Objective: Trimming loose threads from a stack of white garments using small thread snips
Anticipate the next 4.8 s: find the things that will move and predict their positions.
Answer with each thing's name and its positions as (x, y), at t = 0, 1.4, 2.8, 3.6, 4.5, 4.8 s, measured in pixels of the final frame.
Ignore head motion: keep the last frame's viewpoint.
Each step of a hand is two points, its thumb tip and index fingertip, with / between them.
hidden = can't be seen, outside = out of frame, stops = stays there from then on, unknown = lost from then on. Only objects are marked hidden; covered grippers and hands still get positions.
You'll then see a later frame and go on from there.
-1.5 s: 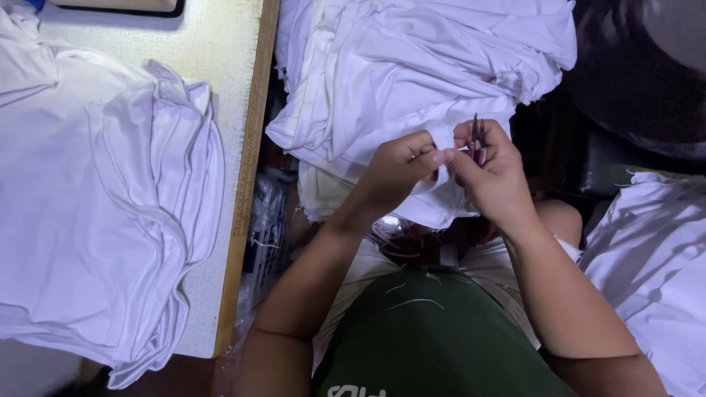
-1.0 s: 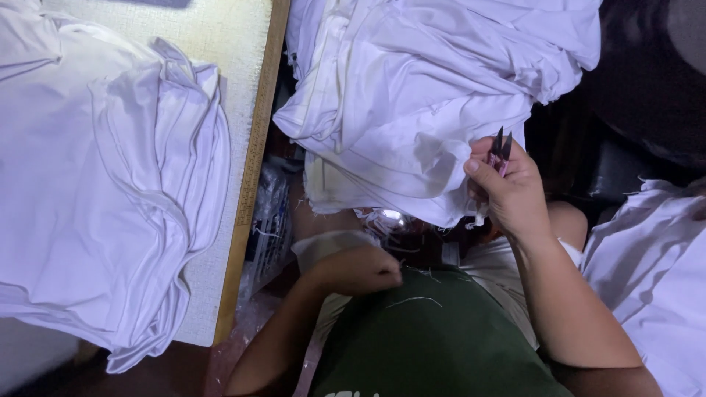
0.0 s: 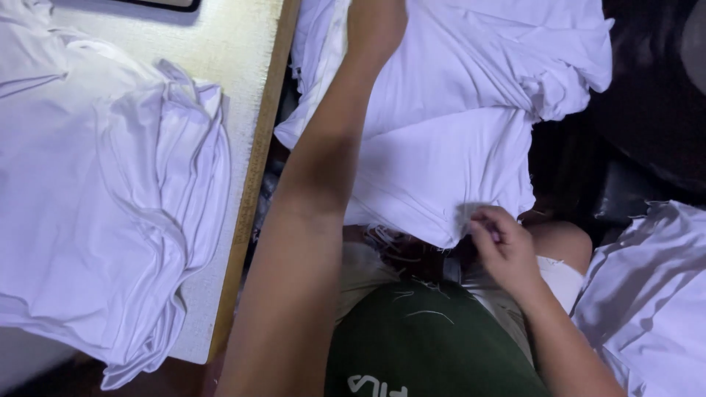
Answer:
pink thread snips: (493, 233) (455, 237) (456, 241) (471, 233) (473, 246) (456, 234)
white garment: (425, 61) (425, 87) stops
left hand: (384, 7)/(393, 16) (441, 221)/(442, 228) (431, 205)/(429, 221) (429, 199)/(428, 215) (430, 198)/(427, 216) (435, 200)/(430, 222)
right hand: (476, 226)/(475, 214) (455, 243)/(461, 226) (450, 252)/(453, 242) (457, 238)/(470, 217) (462, 256)/(471, 231) (454, 239)/(460, 221)

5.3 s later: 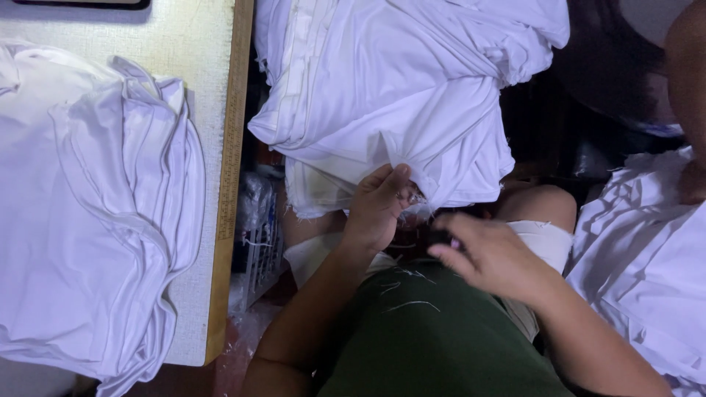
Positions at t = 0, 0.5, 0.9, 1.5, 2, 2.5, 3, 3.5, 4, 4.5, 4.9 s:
pink thread snips: (446, 239) (453, 193) (440, 206) (452, 195) (452, 197) (469, 196) (452, 197) (457, 198) (454, 197) (466, 197) (469, 194)
left hand: (406, 163)/(405, 184) (402, 166)/(405, 180) (404, 167)/(407, 181) (408, 168)/(409, 185) (409, 169)/(411, 183) (421, 182)/(421, 197) (421, 168)/(417, 187) (409, 151)/(410, 169) (425, 167)/(414, 183) (402, 146)/(398, 167) (419, 157)/(423, 185)
right hand: (439, 247)/(440, 229) (441, 203)/(447, 175) (438, 211)/(441, 201) (444, 203)/(448, 181) (448, 204)/(451, 186) (452, 197)/(455, 178) (436, 196)/(439, 177) (442, 198)/(448, 173) (434, 203)/(447, 177) (451, 196)/(452, 192) (446, 192)/(461, 180)

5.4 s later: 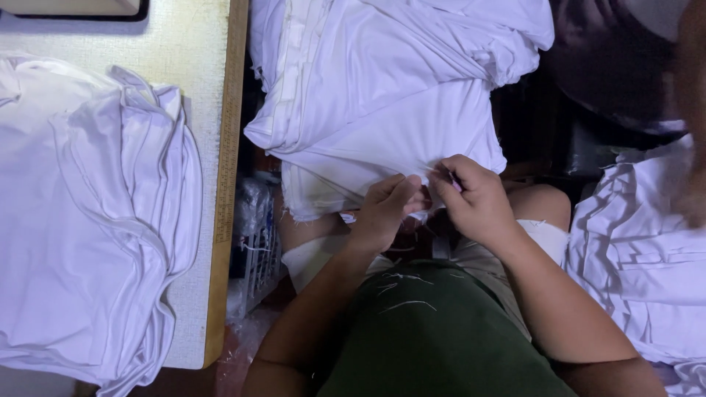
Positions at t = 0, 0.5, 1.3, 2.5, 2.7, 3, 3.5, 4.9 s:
pink thread snips: (455, 182) (460, 201) (467, 185) (473, 209) (451, 225) (455, 220) (484, 163) (420, 209)
white garment: (408, 132) (408, 134) (409, 135) (414, 133) (415, 132) (415, 131) (412, 120) (398, 56)
left hand: (420, 171)/(413, 202) (413, 172)/(412, 196) (432, 207)/(420, 189) (427, 193)/(430, 203) (427, 194)/(433, 203) (427, 199)/(432, 203) (437, 237)/(410, 251) (351, 16)/(347, 30)
right hand: (435, 177)/(436, 175) (435, 207)/(450, 191) (453, 179)/(451, 180) (472, 189)/(454, 202) (450, 209)/(442, 226) (448, 199)/(447, 224) (458, 169)/(463, 174) (412, 215)/(414, 197)

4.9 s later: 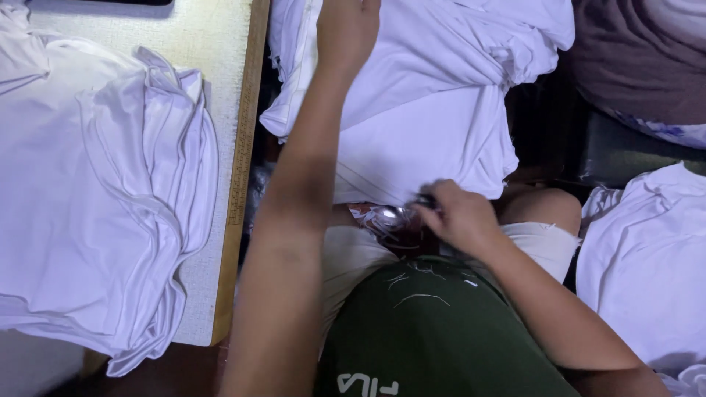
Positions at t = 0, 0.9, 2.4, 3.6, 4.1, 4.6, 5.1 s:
pink thread snips: (428, 203) (470, 181) (446, 234) (447, 206) (445, 254) (455, 241) (455, 203)
left hand: (370, 8)/(366, 21) (414, 179)/(415, 199) (413, 190)/(411, 209) (413, 191)/(410, 211) (411, 188)/(411, 205) (411, 187)/(412, 207) (423, 199)/(420, 205)
right hand: (419, 208)/(422, 190) (452, 182)/(450, 175) (440, 236)/(437, 222) (439, 213)/(445, 191) (437, 253)/(439, 242) (439, 249)/(432, 242) (437, 202)/(435, 194)

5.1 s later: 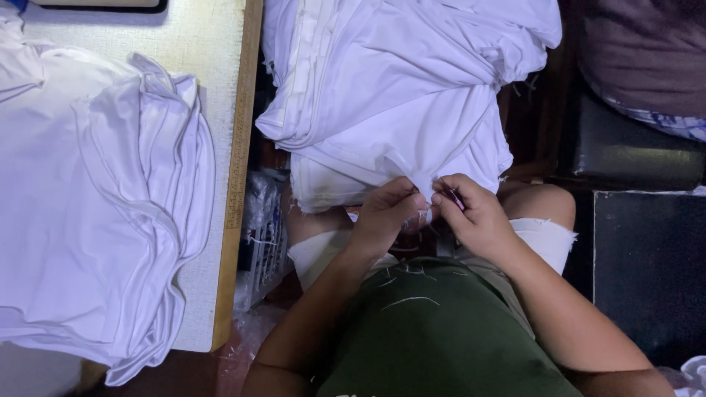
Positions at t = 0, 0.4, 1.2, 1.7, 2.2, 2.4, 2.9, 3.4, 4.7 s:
pink thread snips: (455, 197) (452, 187) (459, 184) (460, 184) (447, 208) (475, 186) (469, 169) (493, 196) (473, 208)
left hand: (423, 194)/(420, 201) (430, 192)/(435, 189) (427, 189)/(429, 182) (417, 177)/(423, 176) (423, 186)/(428, 188) (424, 192)/(431, 190) (435, 218)/(416, 209) (429, 201)/(431, 197) (415, 166)/(414, 185)
right hand: (437, 198)/(435, 190) (438, 190)/(440, 182) (434, 184)/(436, 189) (452, 175)/(447, 192) (443, 195)/(441, 216) (449, 190)/(452, 191) (451, 168)/(449, 174) (470, 200)/(467, 211) (450, 209)/(450, 207)

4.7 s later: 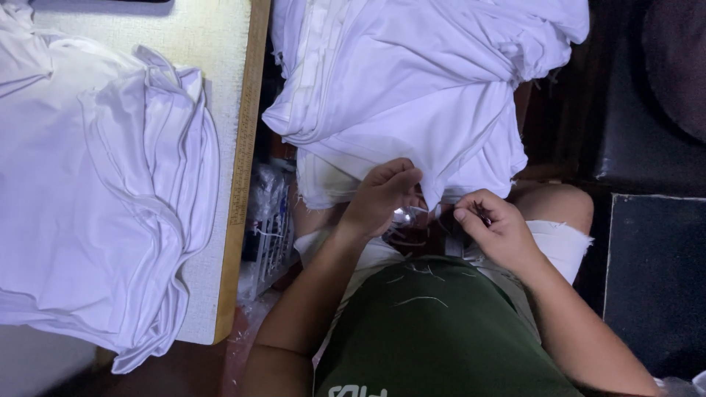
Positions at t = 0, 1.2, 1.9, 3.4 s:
pink thread snips: (480, 213) (457, 140) (471, 178) (441, 149)
white garment: (430, 135) (443, 94) (419, 44) outside
left hand: (421, 168)/(419, 188) (430, 113)/(435, 120) outside (385, 29)/outside
right hand: (456, 213)/(456, 210) (435, 135)/(438, 126) (460, 182)/(459, 168) (404, 53)/outside

